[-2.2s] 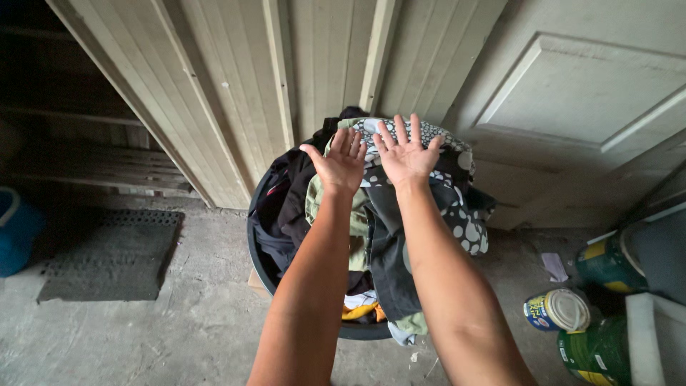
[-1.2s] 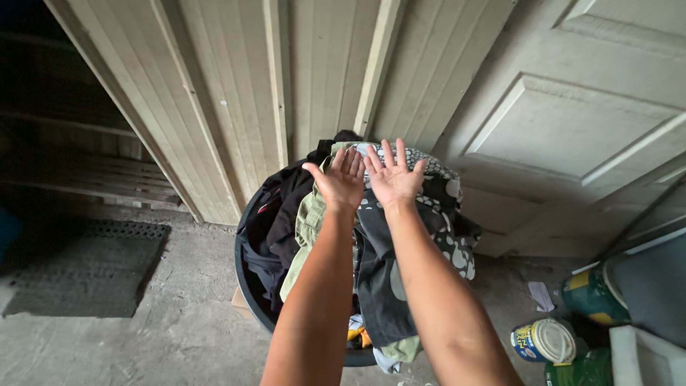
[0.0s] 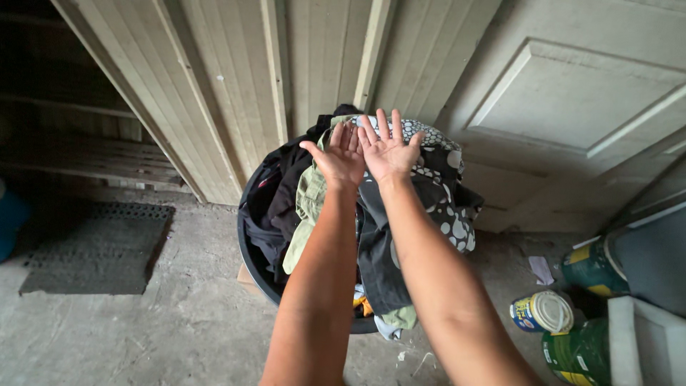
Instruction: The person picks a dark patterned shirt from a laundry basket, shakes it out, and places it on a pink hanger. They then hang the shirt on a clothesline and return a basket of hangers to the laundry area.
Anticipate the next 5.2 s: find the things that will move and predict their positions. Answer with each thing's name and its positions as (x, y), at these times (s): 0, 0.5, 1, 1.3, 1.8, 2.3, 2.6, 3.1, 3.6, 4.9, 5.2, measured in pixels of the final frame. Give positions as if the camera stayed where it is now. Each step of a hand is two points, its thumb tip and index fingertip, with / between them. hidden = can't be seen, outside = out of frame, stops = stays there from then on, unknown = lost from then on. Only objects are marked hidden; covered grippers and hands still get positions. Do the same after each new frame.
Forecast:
left hand: (300, 144)/(344, 123) (299, 150)/(341, 128) (291, 146)/(334, 124) (294, 150)/(335, 130) (303, 137)/(346, 123) (304, 132)/(348, 117) (310, 127)/(355, 114) (313, 124)/(357, 112) (313, 125)/(359, 111) (294, 127)/(342, 111) (291, 131)/(340, 113)
right hand: (426, 130)/(394, 107) (423, 137)/(391, 113) (426, 136)/(395, 113) (428, 136)/(398, 117) (430, 134)/(403, 109) (434, 126)/(405, 101) (442, 125)/(411, 99) (442, 121)/(410, 96) (443, 120)/(410, 97) (435, 123)/(401, 99) (436, 126)/(401, 102)

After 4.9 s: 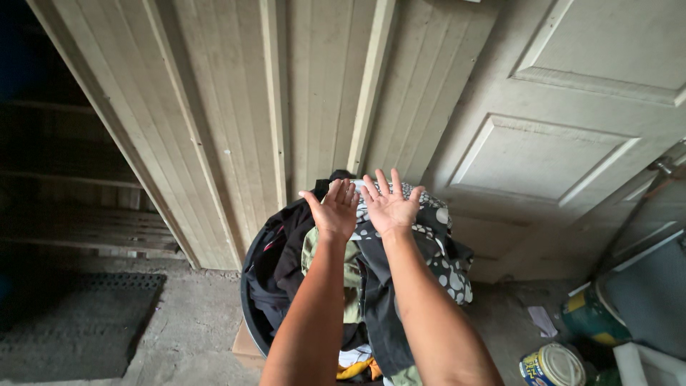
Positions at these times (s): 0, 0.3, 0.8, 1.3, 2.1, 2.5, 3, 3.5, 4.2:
dark patterned shirt: (384, 300) (384, 300) (384, 300) (384, 300) (384, 300) (384, 300) (384, 300) (384, 300) (400, 247)
left hand: (300, 194)/(341, 178) (298, 198)/(340, 180) (301, 196)/(342, 180) (299, 201)/(340, 186) (295, 207)/(336, 192) (292, 207)/(334, 191) (298, 200)/(341, 186) (294, 194)/(337, 180) (283, 191)/(319, 187)
right hand: (424, 186)/(392, 166) (425, 189)/(392, 169) (430, 188)/(397, 169) (430, 192)/(398, 170) (436, 199)/(405, 176) (435, 200)/(404, 176) (433, 197)/(402, 174) (429, 191)/(397, 170) (331, 230)/(347, 203)

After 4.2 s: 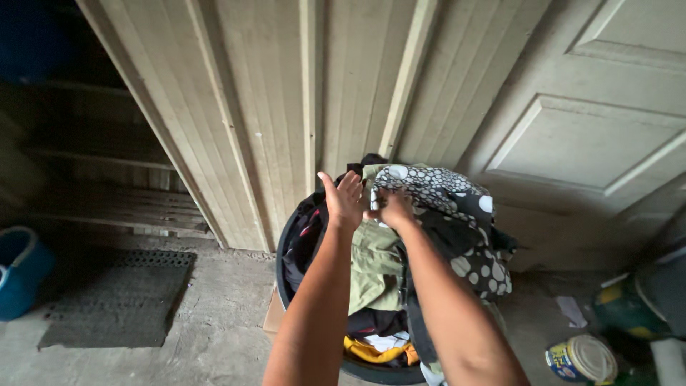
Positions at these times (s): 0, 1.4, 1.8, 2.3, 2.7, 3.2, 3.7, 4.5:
dark patterned shirt: (439, 236) (379, 121) (371, 69) (396, 80) (385, 92) (369, 126) (395, 117) (404, 100)
left hand: (319, 176)/(353, 172) (349, 128)/(369, 144) (368, 119)/(382, 146) (381, 117)/(392, 124) (333, 84)/(364, 82) (357, 71)/(397, 72) (404, 101)/(388, 75) (343, 26)/(335, 14)
right hand: (365, 216)/(382, 189) (449, 33)/(447, 24) outside (454, 0)/outside (470, 44)/(514, 12) (393, 105)/(415, 58) (449, 70)/(462, 80) (475, 137)/(462, 143)

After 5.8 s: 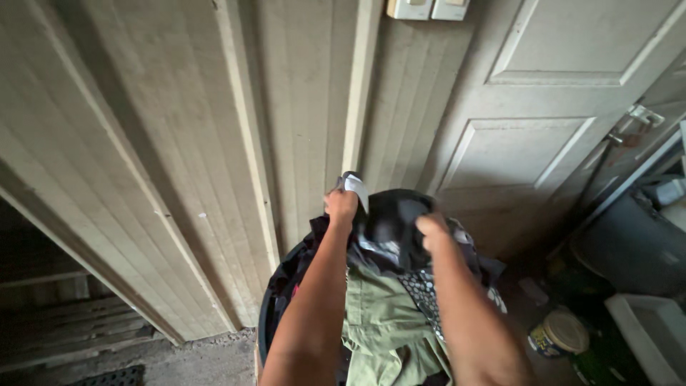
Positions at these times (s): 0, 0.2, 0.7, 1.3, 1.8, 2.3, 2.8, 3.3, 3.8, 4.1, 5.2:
dark patterned shirt: (391, 225) (400, 209) (416, 203) (437, 196) (453, 210) (457, 209) (442, 196) (438, 196) (463, 197) (463, 192) (452, 220)
left hand: (347, 189)/(344, 184) (351, 188)/(337, 169) (385, 157)/(393, 164) (391, 177)/(395, 172) (421, 177)/(428, 173) (398, 178)/(405, 176) (361, 148)/(373, 148) (356, 162)/(367, 163) (380, 161)/(390, 158) (378, 156)/(385, 153) (360, 171)/(372, 174)
right hand: (409, 207)/(405, 215) (411, 177)/(406, 187) (432, 173)/(433, 181) (451, 168)/(451, 168) (465, 194)/(463, 189) (488, 181)/(486, 180) (522, 172)/(521, 173) (517, 169)/(516, 168) (552, 169)/(554, 171) (545, 163)/(546, 164) (528, 188)/(526, 190)

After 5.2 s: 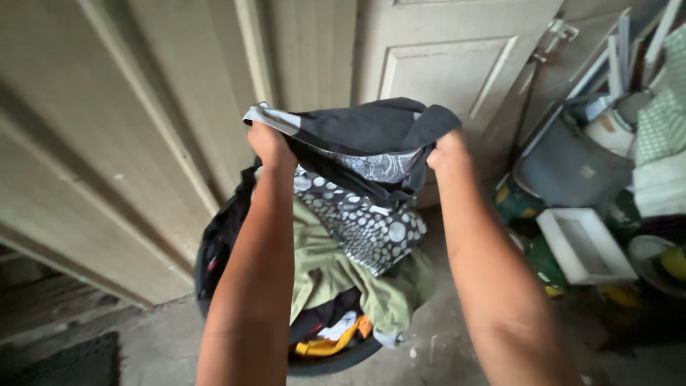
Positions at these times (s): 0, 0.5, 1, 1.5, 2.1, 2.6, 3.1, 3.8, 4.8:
dark patterned shirt: (359, 148) (279, 184) (131, 259) (109, 343) outside outside outside outside hidden
left hand: (255, 107)/(272, 109) (124, 179)/(148, 175) outside outside outside outside unknown
right hand: (431, 108)/(429, 110) (336, 128)/(333, 130) (174, 168)/(174, 171) (112, 238)/(113, 241) outside outside outside outside unknown

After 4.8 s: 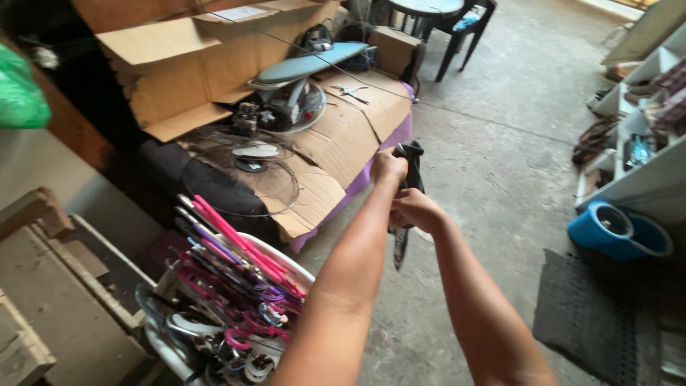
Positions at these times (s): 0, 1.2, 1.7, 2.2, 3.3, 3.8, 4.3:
dark patterned shirt: (407, 188) (282, 191) (295, 188) (334, 151) (539, 268) (678, 372) outside
pink plastic hanger: hidden hidden hidden (323, 243) (589, 281) (682, 346) outside
left hand: (400, 159)/(401, 152) (270, 149)/(264, 149) (283, 151)/(278, 147) (324, 141)/(326, 136) (577, 249)/(583, 245) outside outside
right hand: (385, 202)/(386, 208) (262, 260)/(270, 258) (264, 240)/(274, 242) (309, 192)/(320, 199) (596, 245)/(602, 239) outside outside

